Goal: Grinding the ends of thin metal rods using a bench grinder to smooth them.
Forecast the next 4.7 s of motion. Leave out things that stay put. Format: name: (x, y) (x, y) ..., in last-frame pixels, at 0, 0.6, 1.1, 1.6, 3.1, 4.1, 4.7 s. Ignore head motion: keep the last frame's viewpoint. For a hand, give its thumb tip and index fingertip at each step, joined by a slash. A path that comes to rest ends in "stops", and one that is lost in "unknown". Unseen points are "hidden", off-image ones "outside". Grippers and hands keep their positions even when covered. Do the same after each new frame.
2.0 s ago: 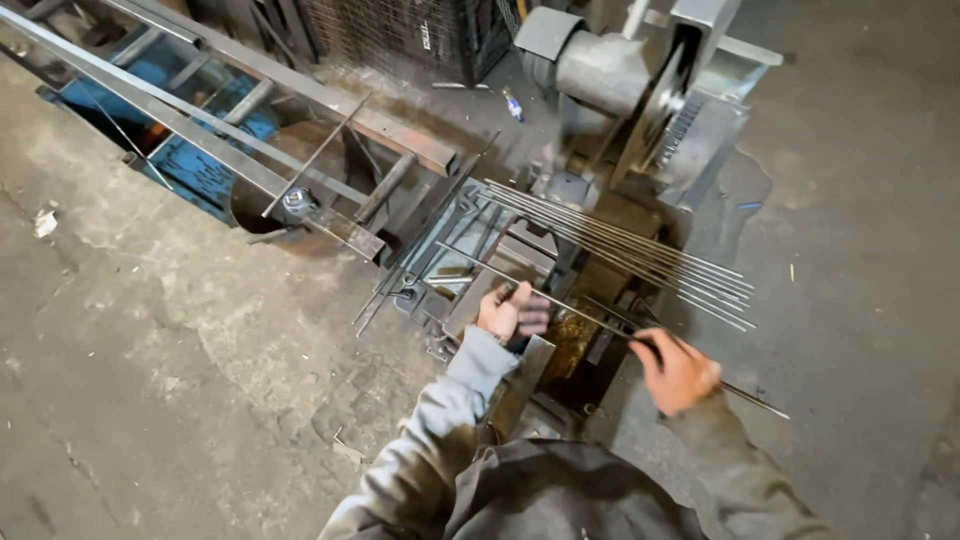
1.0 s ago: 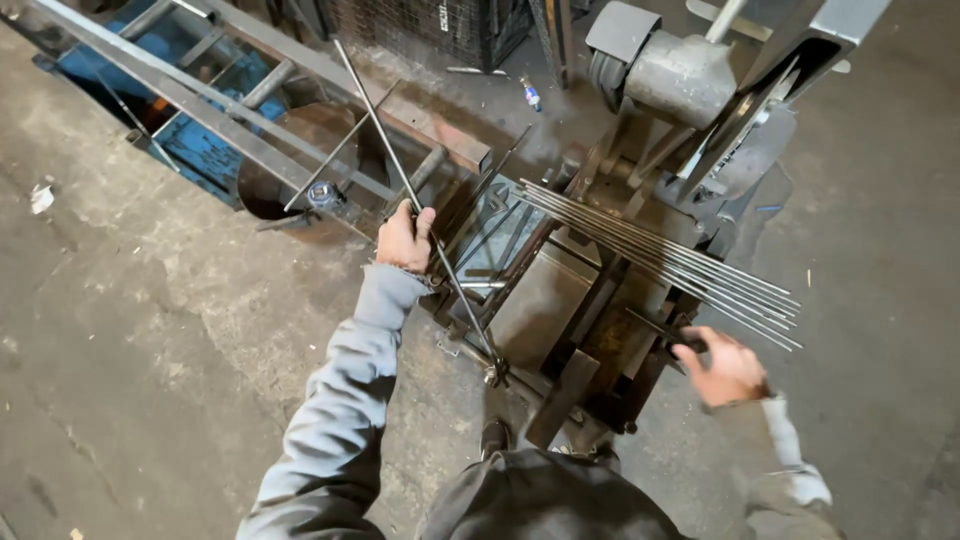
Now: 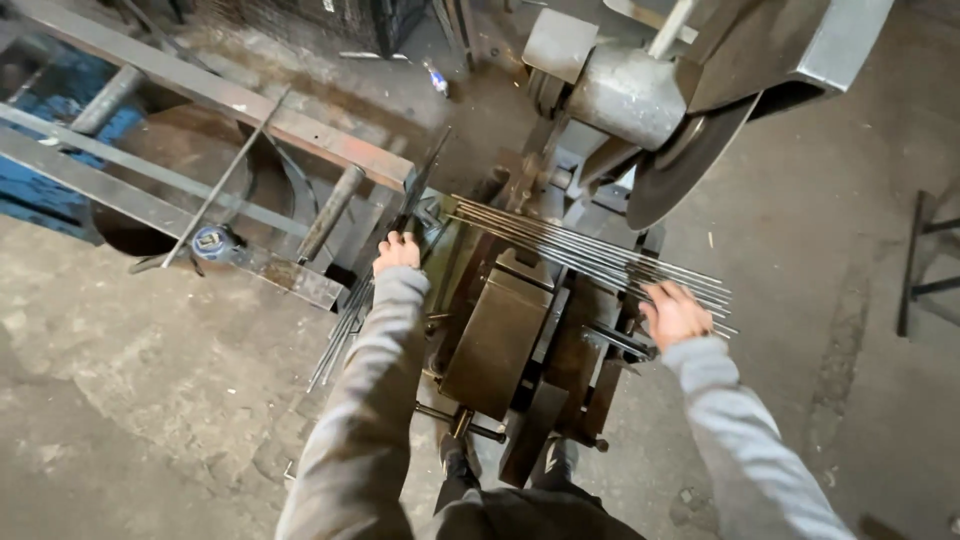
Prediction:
thin metal rod: hidden (653, 285) (720, 433) (690, 400) (876, 418) (903, 360) (890, 382)
left hand: (407, 242)/(402, 234) (398, 403)/(396, 385) (653, 341)/(669, 333) (670, 277)/(688, 276) (729, 282)/(730, 280) (714, 253)/(705, 250) (719, 264)/(720, 264)
right hand: (642, 305)/(647, 285) (670, 303)/(674, 299) (770, 490)/(786, 489) (689, 451)/(705, 455) (894, 444)/(905, 434) (933, 384)/(950, 369) (901, 397)/(904, 385)

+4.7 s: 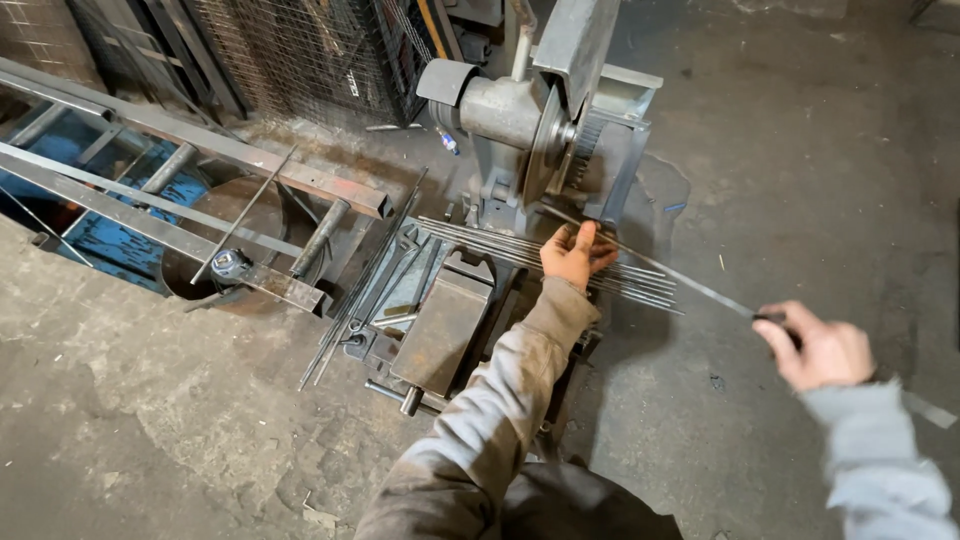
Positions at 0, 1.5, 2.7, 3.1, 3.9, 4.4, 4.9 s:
thin metal rod: (746, 312) (613, 365) (870, 403) (763, 322) (740, 301) stops
left hand: (587, 224)/(594, 228) (589, 275)/(589, 273) (639, 331)/(630, 323) (612, 243)/(622, 236) (560, 227)/(572, 225) stops
right hand: (758, 325)/(768, 318) (624, 407)/(613, 404) (869, 421)/(882, 434) (769, 326)/(767, 319) (726, 300)/(725, 290) (727, 292)/(730, 287) (718, 292)/(727, 291)

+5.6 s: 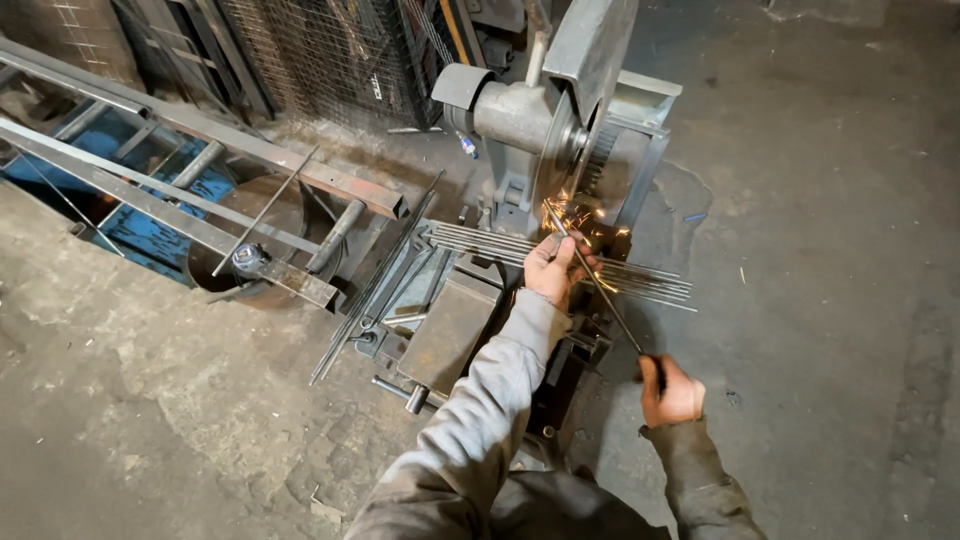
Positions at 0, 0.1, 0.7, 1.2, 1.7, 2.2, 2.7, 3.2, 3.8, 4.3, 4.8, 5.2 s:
thin metal rod: (636, 345) (637, 346) (621, 375) (283, 424) (360, 310) hidden hidden hidden hidden hidden hidden hidden
thin metal rod: hidden hidden hidden hidden (566, 282) (607, 315) (607, 394) (583, 370) (597, 372) (608, 370) (683, 359) (744, 300)
left hand: (569, 239)/(580, 236) (573, 241)/(578, 241) (586, 358)/(596, 341) (284, 432)/(286, 418) (357, 303)/(361, 310) (388, 280)/(384, 283) (558, 284)/(571, 289) (550, 245)/(566, 241) (561, 250)/(560, 249) (565, 253)/(562, 255) (574, 240)/(579, 240) (575, 226)/(579, 226)
right hand: (641, 360)/(647, 358) (638, 358)/(651, 354) (649, 386)/(645, 393) (630, 327)/(637, 318) (597, 300)/(600, 283) (617, 324)/(618, 314) (633, 452)/(648, 460) (592, 421)/(606, 423) (616, 421)/(621, 415) (624, 416)/(635, 413) (693, 380)/(709, 370) (755, 306)/(765, 305)

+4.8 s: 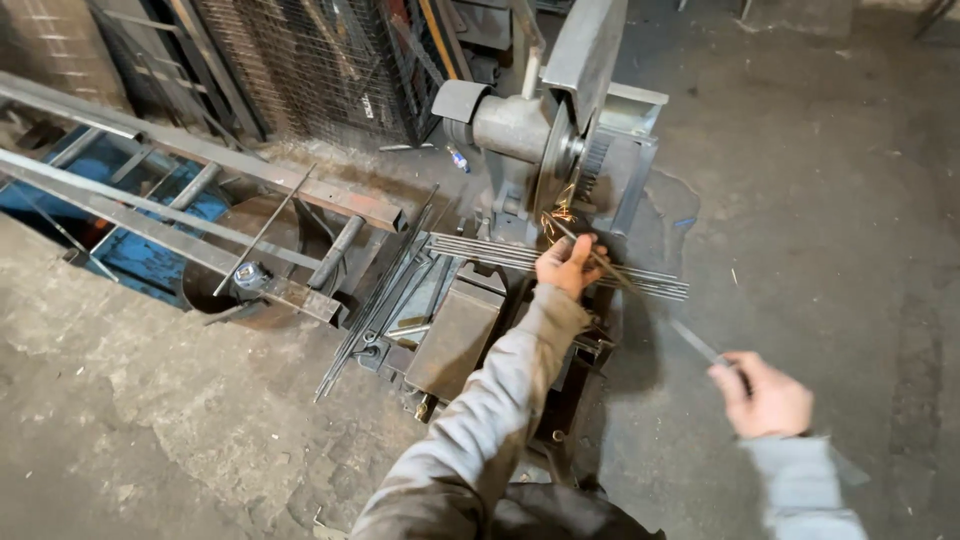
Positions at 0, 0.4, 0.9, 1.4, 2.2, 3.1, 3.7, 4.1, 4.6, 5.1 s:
thin metal rod: (702, 348) (760, 286) (772, 277) (820, 291) (741, 307) (752, 278) (696, 331) (651, 332) (648, 334) (646, 339)
left hand: (587, 236)/(592, 236) (587, 223)/(591, 224) (591, 232)/(598, 231) (615, 283)/(625, 292) (607, 227)/(622, 223) (585, 226)/(592, 223) (589, 228)/(594, 228) (590, 230)/(588, 233) (589, 230)/(589, 233) (588, 231)/(579, 238)
right hand: (713, 368)/(728, 358) (773, 291)/(782, 290) (776, 285)/(789, 283) (877, 278)/(843, 280) (684, 281)/(691, 274) (680, 260)/(689, 257) (651, 294)/(656, 287) (635, 306)/(640, 301) (631, 307)/(631, 307) (631, 309)/(632, 310)

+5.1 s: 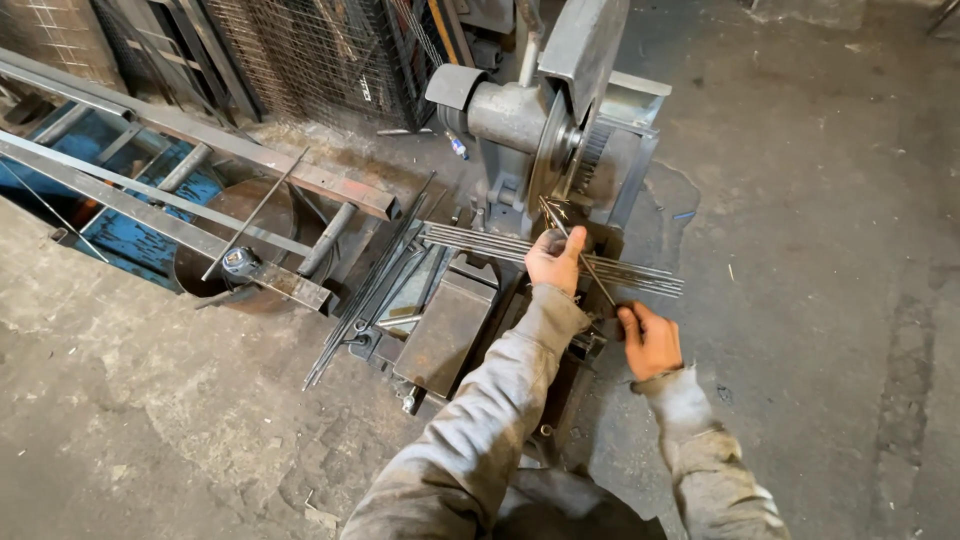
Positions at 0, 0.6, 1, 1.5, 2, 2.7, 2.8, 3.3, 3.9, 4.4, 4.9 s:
thin metal rod: (636, 339) (747, 294) (749, 276) (731, 324) (592, 335) (592, 348) (577, 367) (317, 375) (359, 294) hidden hidden
thin metal rod: hidden hidden hidden hidden hidden hidden hidden hidden hidden (566, 258) (621, 355)
left hand: (581, 227)/(573, 234) (588, 214)/(591, 217) (584, 209)/(588, 210) (577, 214)/(587, 209) (562, 229)/(579, 222) (567, 324)/(562, 312) (546, 378)/(550, 357) (303, 400)/(302, 396) (361, 325)/(348, 314) (343, 385)/(335, 371) (545, 313)/(527, 302)
right hand: (622, 308)/(623, 310) (671, 265)/(680, 256) (669, 252)/(680, 244) (652, 271)/(667, 268) (577, 312)/(596, 311) (602, 348)/(597, 354) (581, 371)/(581, 373) (594, 331)/(599, 328) (570, 277)/(572, 263) (563, 261)/(570, 253) (627, 363)/(626, 355)

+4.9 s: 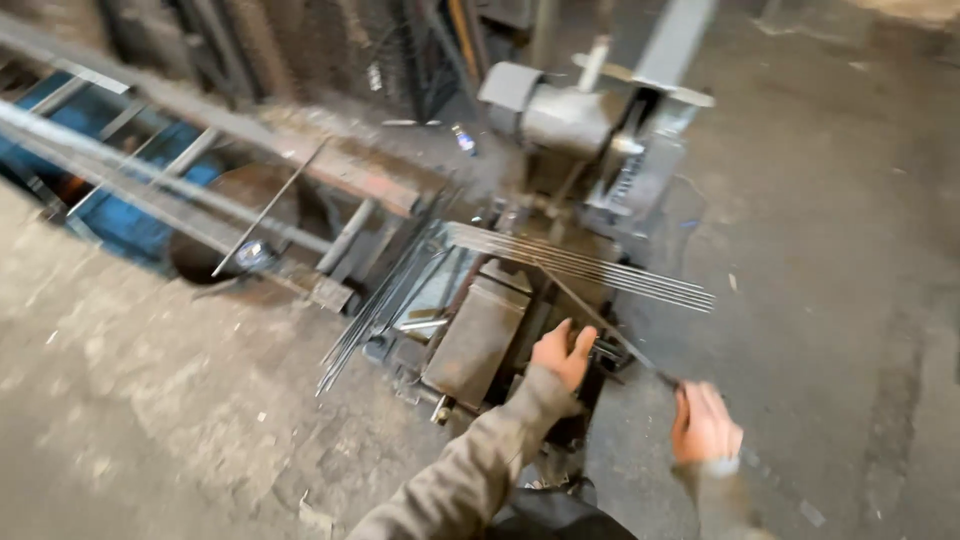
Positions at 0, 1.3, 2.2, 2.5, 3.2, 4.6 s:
thin metal rod: (672, 386) (603, 392) (606, 409) (663, 413) (823, 345) (881, 367)
left hand: (593, 336)/(572, 322) (610, 290)/(604, 288) (613, 287)/(606, 292) (622, 287)/(620, 288) (653, 249)/(653, 248) (815, 383)/(812, 343)
right hand: (678, 394)/(677, 385) (597, 430)/(610, 426) (610, 426)/(597, 422) (652, 423)/(665, 411) (810, 342)/(811, 335) (906, 374)/(913, 361)

